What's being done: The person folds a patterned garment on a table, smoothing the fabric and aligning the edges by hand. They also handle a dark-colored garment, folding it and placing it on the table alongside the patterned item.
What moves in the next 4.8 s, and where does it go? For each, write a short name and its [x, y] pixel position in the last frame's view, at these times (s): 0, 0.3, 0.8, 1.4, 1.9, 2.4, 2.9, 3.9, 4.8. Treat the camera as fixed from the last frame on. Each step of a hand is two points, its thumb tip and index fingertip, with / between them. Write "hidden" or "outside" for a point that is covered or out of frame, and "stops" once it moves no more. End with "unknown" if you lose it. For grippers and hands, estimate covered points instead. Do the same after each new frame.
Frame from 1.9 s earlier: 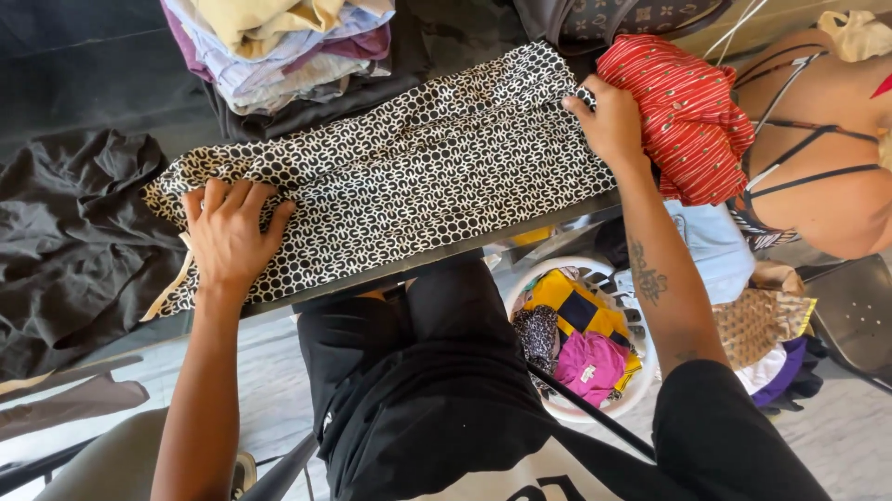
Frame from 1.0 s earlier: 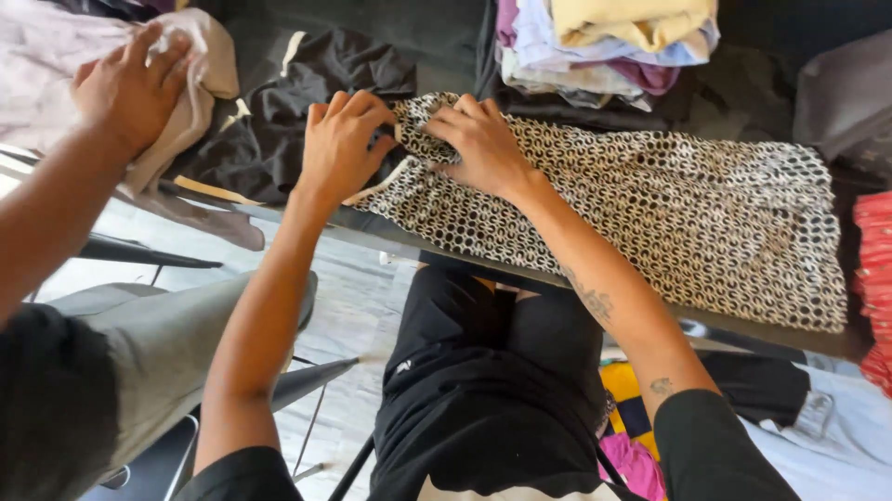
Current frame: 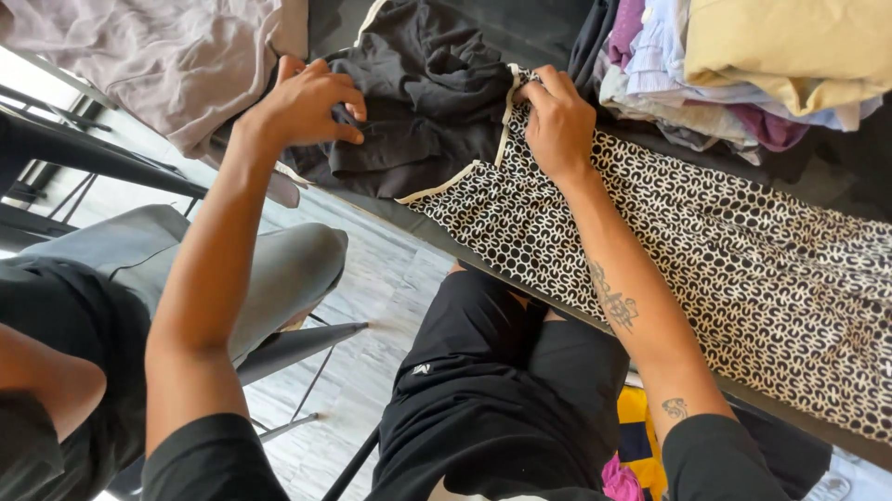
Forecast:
black-and-white patterned dress with black top: [634, 223] [637, 220] [617, 219] [614, 218] [617, 218] [620, 217] [609, 221] [600, 222] [618, 233]
left hand: [362, 142]/[361, 122] [365, 108]/[370, 86] [348, 139]/[348, 115] [282, 122]/[292, 109] [278, 119]/[279, 104] [307, 89]/[284, 75] [287, 126]/[304, 119] [467, 116]/[453, 97] [495, 62]/[496, 48]
right hand: [545, 91]/[528, 99] [543, 95]/[528, 99] [436, 164]/[449, 134] [432, 153]/[445, 138] [430, 158]/[421, 137] [432, 151]/[429, 138] [392, 155]/[394, 127] [665, 286]/[689, 234] outside

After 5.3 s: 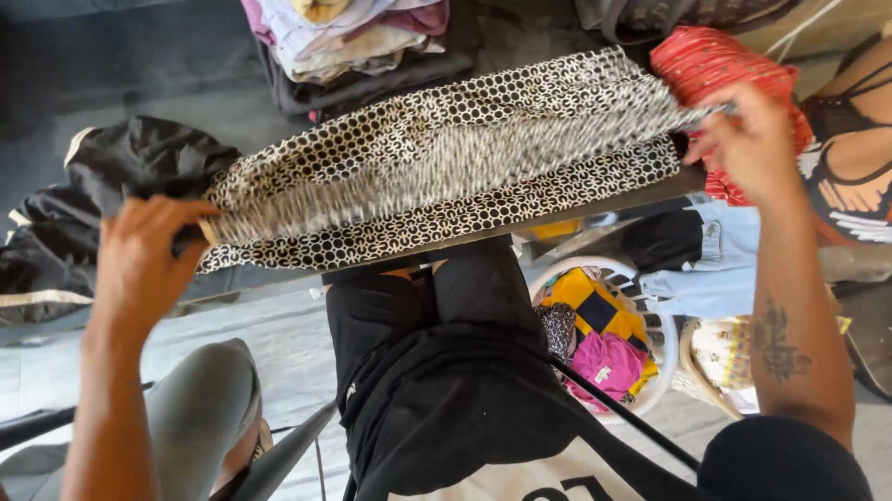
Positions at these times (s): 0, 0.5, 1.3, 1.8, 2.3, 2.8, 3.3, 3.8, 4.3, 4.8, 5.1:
black-and-white patterned dress with black top: [360, 192] [380, 176] [373, 181] [355, 193] [354, 189] [341, 192] [341, 192] [341, 192] [341, 192] [361, 197] [341, 206]
left hand: [190, 235]/[209, 207] [146, 184]/[167, 139] [150, 203]/[165, 145] [175, 238]/[198, 207] [206, 230]/[232, 232] [421, 172]/[409, 143] [444, 182]/[424, 140] [443, 189]/[423, 139] [399, 188]/[397, 167] [224, 165]/[179, 148] outside/[5, 262]

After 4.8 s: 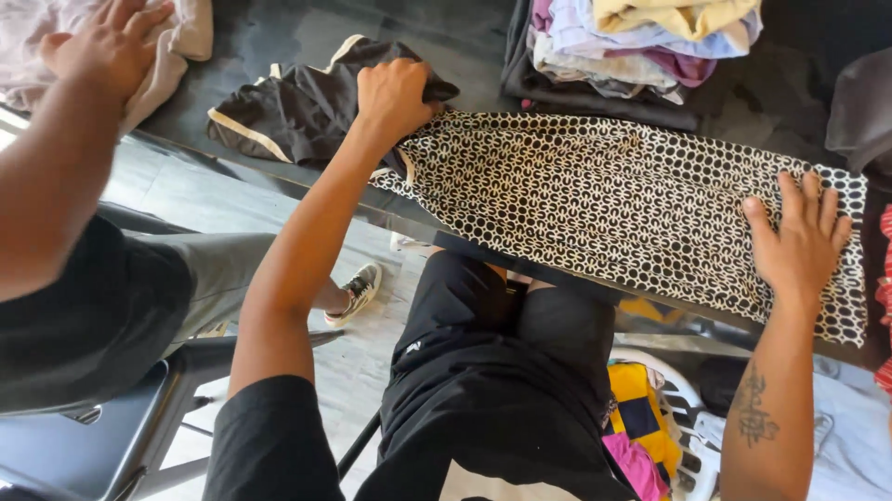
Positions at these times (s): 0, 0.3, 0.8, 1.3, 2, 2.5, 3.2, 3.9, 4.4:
left hand: [443, 104]/[419, 73] [279, 86]/[281, 96] [270, 94]/[255, 79] [240, 42]/[226, 41] [284, 112]/[262, 88] [261, 34]/[243, 50] [287, 3]/[283, 0] [241, 59]/[238, 97] [243, 47]/[234, 45]

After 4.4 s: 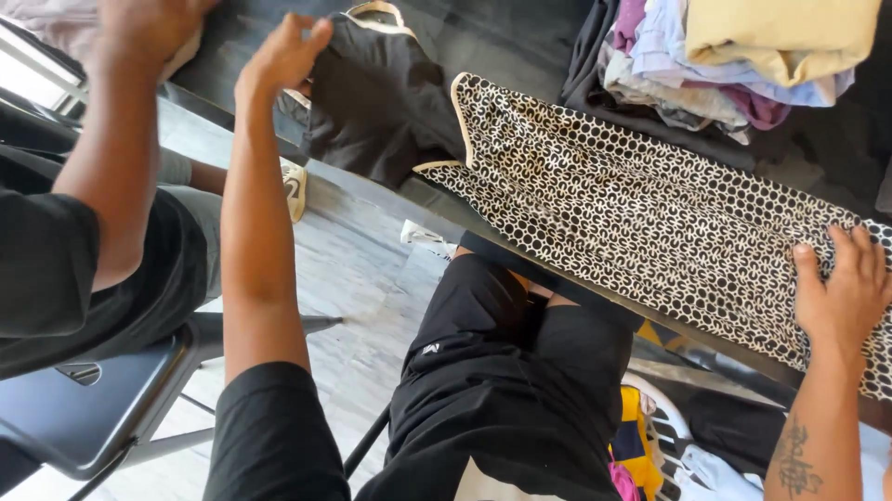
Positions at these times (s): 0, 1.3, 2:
left hand: [323, 20]/[311, 16] [316, 55]/[311, 66] [346, 35]/[335, 31]
right hand: [807, 246]/[837, 225] [430, 77]/[433, 93] [432, 104]/[451, 87]

